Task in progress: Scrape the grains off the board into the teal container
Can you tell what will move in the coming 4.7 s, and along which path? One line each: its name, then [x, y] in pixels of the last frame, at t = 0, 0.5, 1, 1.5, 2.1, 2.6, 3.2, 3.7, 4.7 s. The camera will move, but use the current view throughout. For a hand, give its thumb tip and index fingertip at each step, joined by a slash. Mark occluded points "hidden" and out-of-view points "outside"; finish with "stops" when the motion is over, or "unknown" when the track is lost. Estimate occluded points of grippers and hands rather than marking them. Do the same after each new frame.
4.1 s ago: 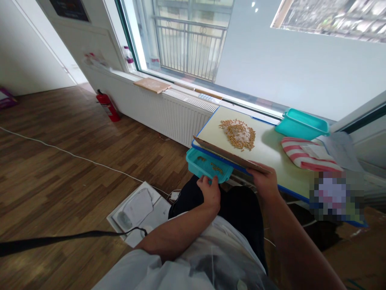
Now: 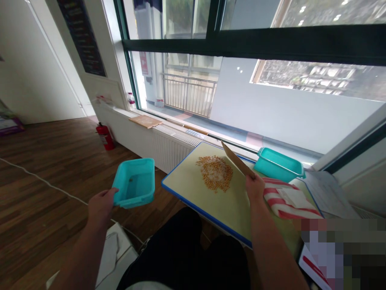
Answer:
teal plastic container: [134, 182] [133, 190] [132, 191] [127, 207] [132, 200] [133, 204] [133, 202] [132, 199] [143, 195]
brown cardboard piece: [239, 164] [235, 166] [243, 172] [245, 178] [246, 184] [246, 185] [243, 191] [245, 186] [214, 146]
left hand: [117, 188]/[115, 193] [113, 189]/[111, 196] [113, 192]/[113, 194] [111, 197]/[110, 202] [117, 197]/[116, 202] [118, 199]/[115, 204] [118, 197]/[115, 203] [116, 196]/[113, 202] [127, 196]/[127, 199]
right hand: [249, 175]/[247, 170] [249, 181]/[247, 172] [256, 188]/[255, 184] [259, 196]/[259, 192] [261, 205]/[260, 199] [258, 208]/[259, 205] [253, 215]/[254, 209] [252, 208]/[253, 206] [223, 153]/[224, 152]

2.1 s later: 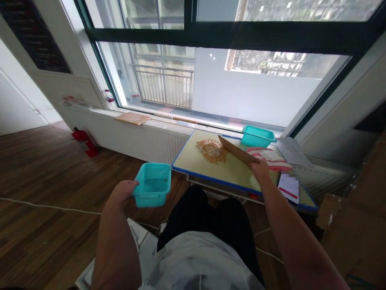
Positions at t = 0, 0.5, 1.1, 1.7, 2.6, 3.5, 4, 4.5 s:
teal plastic container: [152, 184] [154, 186] [153, 184] [151, 183] [157, 180] [163, 181] stops
brown cardboard piece: [238, 153] [239, 154] [238, 157] [239, 153] [208, 130] [207, 136] stops
left hand: [139, 183]/[138, 187] [141, 184]/[140, 189] [140, 183]/[138, 188] [137, 183]/[136, 188] [144, 183]/[144, 186] [149, 182]/[151, 185] stops
right hand: [251, 164]/[250, 162] [250, 167]/[250, 165] [247, 170]/[247, 167] [246, 166]/[246, 165] [217, 134]/[217, 134] [219, 138]/[217, 136] stops

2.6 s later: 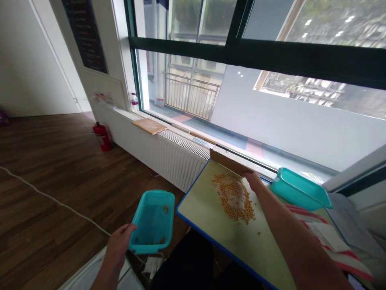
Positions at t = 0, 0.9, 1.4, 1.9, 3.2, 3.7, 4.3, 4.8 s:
teal plastic container: [153, 222] [160, 226] [159, 227] [160, 227] [175, 202] [175, 206] [174, 211] [173, 212]
brown cardboard piece: [231, 164] [229, 172] [229, 174] [228, 176] [225, 175] [221, 180] [219, 180] [221, 177]
left hand: [136, 225]/[135, 228] [142, 226]/[144, 230] [141, 227]/[142, 231] [142, 226]/[143, 231] [165, 199]/[164, 204] [165, 202]/[164, 208] [163, 208]/[160, 214] [163, 206]/[161, 213]
right hand: [242, 173]/[243, 172] [245, 180]/[243, 176] [244, 181]/[242, 178] [243, 182]/[241, 178] [240, 179]/[238, 177] [237, 180]/[235, 178] [234, 180]/[231, 177] [236, 177]/[235, 174]

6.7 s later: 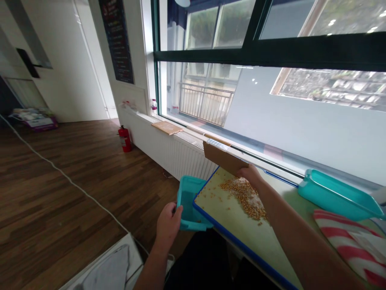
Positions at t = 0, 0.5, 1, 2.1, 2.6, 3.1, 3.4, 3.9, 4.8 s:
teal plastic container: [191, 204] [192, 205] [192, 207] [190, 207] [191, 206] [191, 210] [190, 210] [191, 215] [194, 219]
brown cardboard piece: [225, 160] [224, 164] [222, 166] [223, 176] [221, 178] [219, 183] [217, 184] [216, 189] [211, 195]
pile of grains: [247, 198] [247, 198] [252, 201] [255, 203] [255, 205] [255, 205] [255, 206] stops
left hand: [180, 204]/[181, 209] [180, 204]/[181, 210] [182, 204]/[181, 213] [178, 205]/[179, 209] [180, 207]/[180, 211] [179, 207]/[180, 212] [179, 208]/[180, 213] [178, 214]/[179, 217] [179, 222]/[181, 224]
right hand: [239, 172]/[239, 171] [240, 176]/[237, 175] [242, 180]/[234, 178] [243, 185]/[239, 183] [241, 186]/[237, 185] [239, 188]/[233, 187] [239, 189]/[234, 188] [237, 192]/[234, 191] [234, 195]/[232, 195]

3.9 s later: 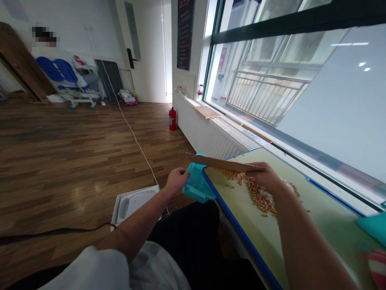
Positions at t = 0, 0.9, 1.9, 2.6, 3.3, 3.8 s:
brown cardboard piece: [226, 165] [218, 167] [267, 173] [257, 193] [253, 174] [262, 143]
pile of grains: [261, 193] [256, 191] [236, 176] stops
left hand: [187, 174]/[188, 177] [186, 180]/[187, 183] [190, 182]/[187, 188] stops
right hand: [246, 174]/[244, 174] [240, 174]/[240, 174] [273, 207]/[275, 224] [255, 224]/[261, 224] [260, 200]/[264, 202] [269, 157]/[270, 156]

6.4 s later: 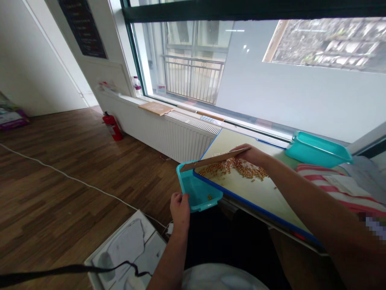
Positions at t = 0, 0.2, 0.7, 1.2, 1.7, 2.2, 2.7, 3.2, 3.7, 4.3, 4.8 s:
teal plastic container: [198, 188] [199, 190] [203, 196] [205, 195] [207, 197] [208, 198] [209, 200] [209, 198] [209, 198] [208, 197] [206, 196]
brown cardboard piece: [214, 160] [213, 161] [214, 164] [216, 172] [217, 179] [226, 164] [285, 201] [265, 197] [262, 199] [254, 205] [247, 213]
pile of grains: [238, 168] [239, 169] [239, 173] [243, 176] [248, 170] [255, 186] [255, 186] [255, 186] [255, 186] [252, 176] [247, 171]
left hand: [186, 194]/[188, 200] [186, 196]/[188, 199] [192, 202]/[192, 203] [200, 206]/[198, 207] [206, 211]/[203, 212] [206, 209]/[206, 212] [211, 210]/[211, 217] [213, 210]/[214, 219] [214, 209]/[215, 216] stops
right hand: [234, 159]/[230, 154] [233, 160]/[229, 155] [234, 163]/[229, 158] [235, 169]/[229, 165] [240, 174]/[232, 170] [253, 173]/[250, 171] [295, 240]/[292, 242] [276, 234]/[275, 223] [273, 235]/[272, 231] [262, 242]/[259, 225] [256, 255]/[250, 237]

